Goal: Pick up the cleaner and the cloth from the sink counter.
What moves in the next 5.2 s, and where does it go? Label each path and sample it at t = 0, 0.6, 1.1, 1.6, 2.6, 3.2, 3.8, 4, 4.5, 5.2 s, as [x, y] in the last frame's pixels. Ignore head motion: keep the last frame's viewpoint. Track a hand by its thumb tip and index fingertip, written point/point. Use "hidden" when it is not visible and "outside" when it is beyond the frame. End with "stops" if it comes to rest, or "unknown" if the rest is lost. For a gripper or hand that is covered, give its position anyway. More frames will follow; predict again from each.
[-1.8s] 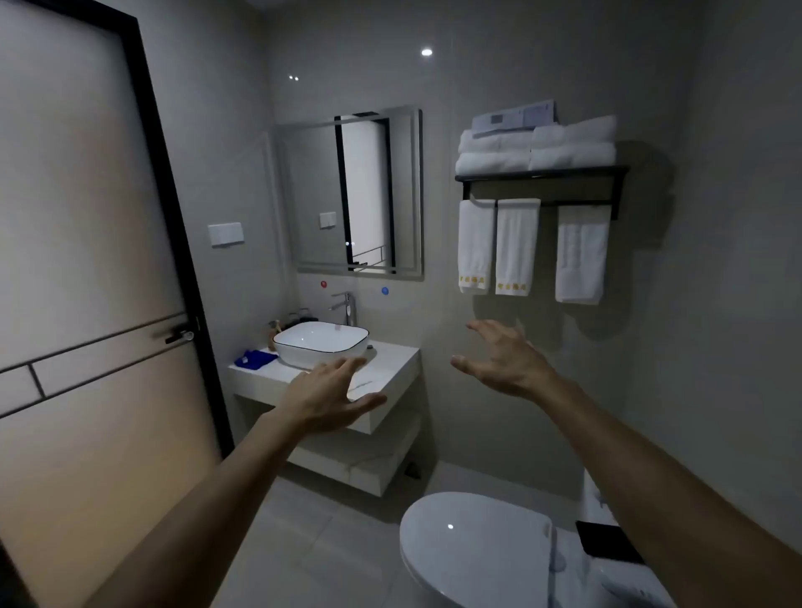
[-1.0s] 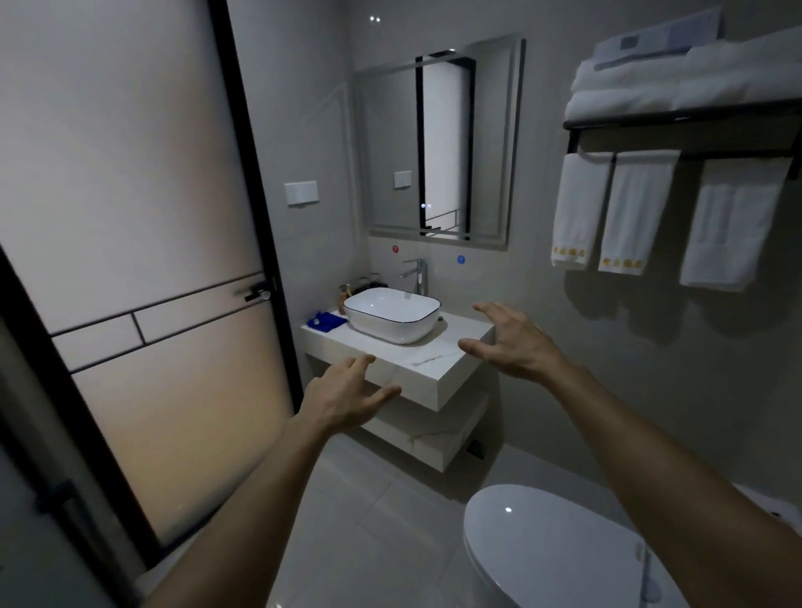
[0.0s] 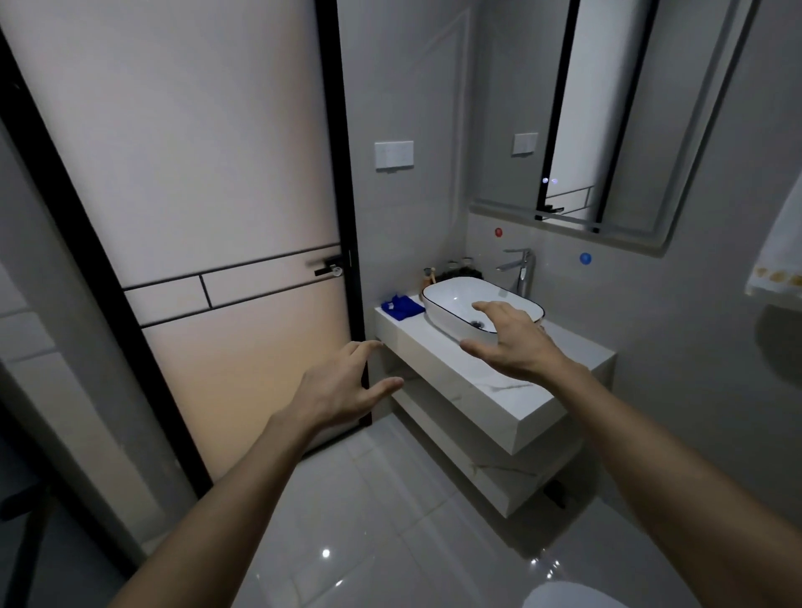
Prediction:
blue cleaning cloth: [402, 307] [402, 307] [402, 307] [402, 307] [403, 305] [402, 312] [402, 286] [410, 286] [404, 280] [431, 270]
left hand: [402, 374]/[382, 333] [378, 302]/[368, 282] [385, 269]/[375, 257] [378, 259]/[372, 252] [389, 284]/[388, 289] [388, 293]/[388, 296] [388, 274]/[400, 285] [389, 272]/[403, 278] [405, 260]/[408, 270] [433, 247]/[428, 250]
right hand: [460, 338]/[475, 300] [418, 287]/[430, 266] [415, 261]/[420, 250] [406, 255]/[411, 247] [410, 286]/[414, 288] [408, 301]/[410, 299] [402, 259]/[404, 257] [414, 263]/[414, 263] [406, 261]/[403, 263] [433, 253]/[423, 252]

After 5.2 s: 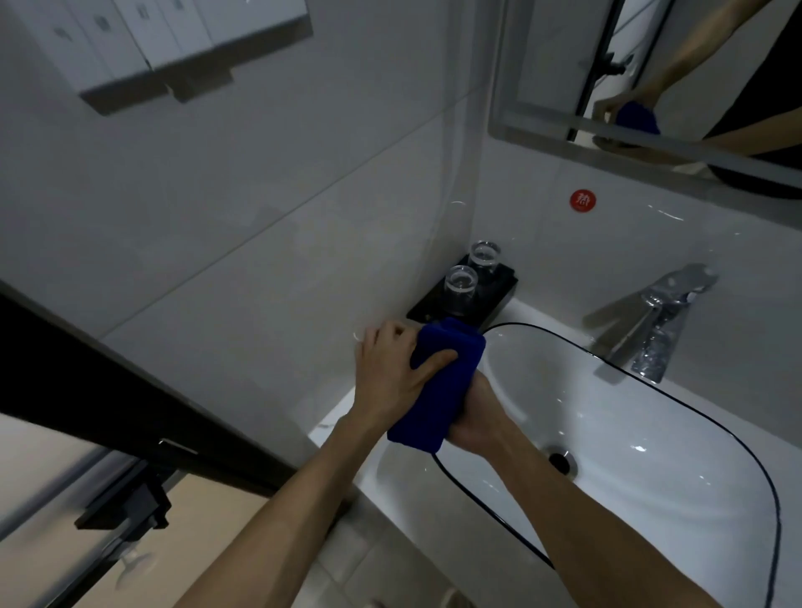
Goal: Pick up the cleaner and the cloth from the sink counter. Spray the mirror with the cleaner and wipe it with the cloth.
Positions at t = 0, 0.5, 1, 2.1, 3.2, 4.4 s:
blue cleaning cloth: [441, 382] [464, 368] [486, 328] outside hidden hidden
orange spray bottle: [415, 351] [415, 355] [421, 358] outside hidden hidden
left hand: [450, 349]/[426, 333] [409, 356]/[396, 342] [417, 349]/[419, 343] outside unknown
right hand: [447, 350]/[415, 351] [488, 318]/[453, 337] [497, 306]/[484, 308] unknown

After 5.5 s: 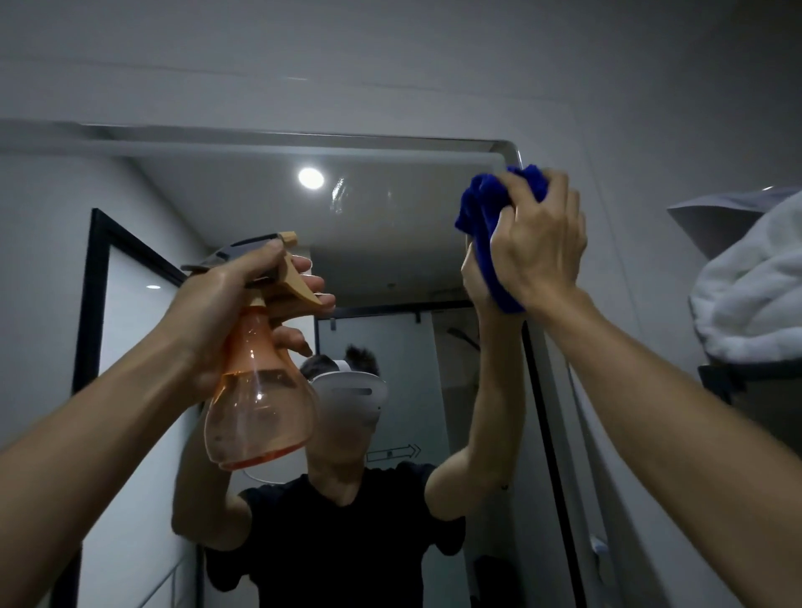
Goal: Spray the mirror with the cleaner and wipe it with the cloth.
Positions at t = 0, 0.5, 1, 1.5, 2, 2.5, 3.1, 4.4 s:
blue cleaning cloth: [497, 226] [391, 256] [418, 178] [367, 246] [369, 255] [173, 233] [257, 150] [281, 258]
orange spray bottle: [256, 374] [250, 371] [224, 370] [37, 438] outside outside outside outside
left hand: [286, 244]/[317, 265] [271, 243]/[307, 261] [261, 232]/[289, 257] [90, 225]/[144, 290] outside/[71, 305] outside/[82, 318] outside/[72, 322] outside/[76, 320]
right hand: [513, 203]/[505, 175] [373, 281]/[358, 239] [408, 153]/[415, 132] [351, 248]/[356, 213] [355, 248]/[360, 216] [150, 256]/[153, 214] [221, 137]/[240, 108] [259, 260]/[273, 219]

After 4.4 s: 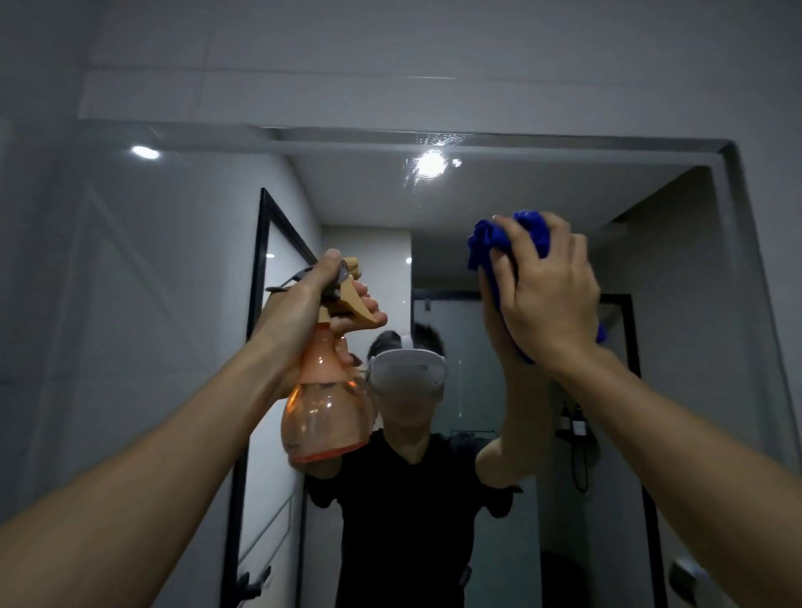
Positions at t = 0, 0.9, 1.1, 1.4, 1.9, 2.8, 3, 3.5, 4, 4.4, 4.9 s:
blue cleaning cloth: [516, 251] [503, 245] [465, 194] [307, 177] [437, 147] [378, 148] [267, 229] [274, 262] [275, 262] [146, 165] [214, 156]
orange spray bottle: [323, 381] [168, 387] [158, 394] [134, 377] [140, 381] [143, 381] [151, 379] [3, 404] outside outside outside
left hand: [341, 249]/[368, 290] [195, 245]/[237, 289] [182, 255]/[228, 295] [157, 242]/[204, 280] [166, 253]/[210, 283] [171, 253]/[208, 287] [168, 252]/[207, 285] [8, 243]/[70, 286] outside outside outside
right hand: [500, 251]/[509, 216] [493, 232]/[512, 202] [451, 175]/[475, 151] [282, 186]/[293, 154] [424, 132]/[446, 109] [353, 141]/[376, 113] [246, 249]/[251, 214] [252, 281]/[261, 245] [252, 277]/[261, 241] [117, 178]/[134, 145] [192, 157]/[212, 131]

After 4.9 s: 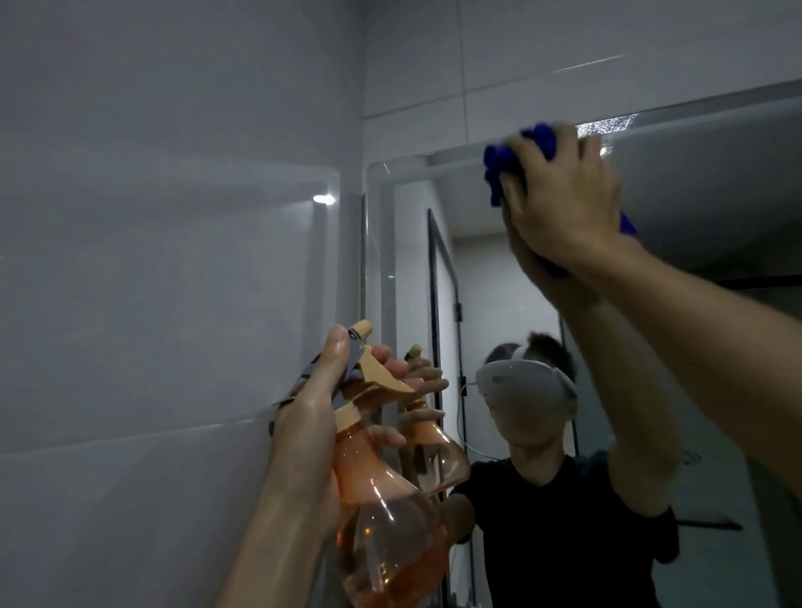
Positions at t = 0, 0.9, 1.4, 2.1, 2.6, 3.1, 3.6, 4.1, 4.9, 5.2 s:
blue cleaning cloth: [526, 165] [390, 172] [616, 130] outside outside outside outside outside outside outside
orange spray bottle: [378, 491] [375, 484] [500, 484] outside outside outside outside outside outside outside
left hand: [345, 328]/[394, 352] [329, 318]/[386, 337] [477, 314]/[523, 345] outside outside outside outside outside outside outside
right hand: [510, 170]/[520, 142] [377, 198]/[371, 162] [601, 139]/[606, 94] outside outside outside outside outside outside outside

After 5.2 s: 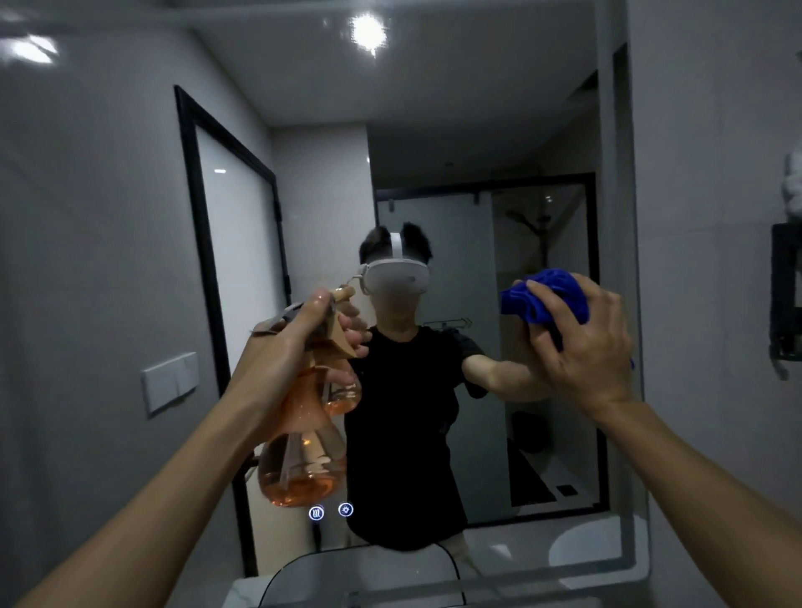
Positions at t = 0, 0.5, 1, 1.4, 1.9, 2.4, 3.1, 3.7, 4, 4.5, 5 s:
blue cleaning cloth: [551, 301] [549, 281] [383, 339] [441, 176] [484, 251] [395, 329] [396, 330] [256, 207] [230, 372] [167, 297] [270, 171]
orange spray bottle: [302, 420] [223, 408] [232, 407] [234, 404] [237, 402] [234, 418] [69, 488] outside outside outside outside
left hand: [329, 290]/[355, 321] [255, 282]/[284, 302] [235, 286]/[265, 311] [243, 289]/[283, 316] [243, 288]/[282, 313] [233, 299]/[268, 320] [81, 344]/[129, 369] outside/[31, 350] outside/[43, 342] outside/[37, 332] outside/[39, 331]
right hand: [537, 316]/[540, 276] [530, 288]/[540, 248] [380, 354]/[362, 317] [422, 184]/[435, 144] [465, 263]/[470, 219] [384, 347]/[375, 308] [385, 345]/[378, 305] [229, 216]/[245, 175] [230, 389]/[214, 355] [156, 318]/[146, 278] [246, 176]/[265, 137]

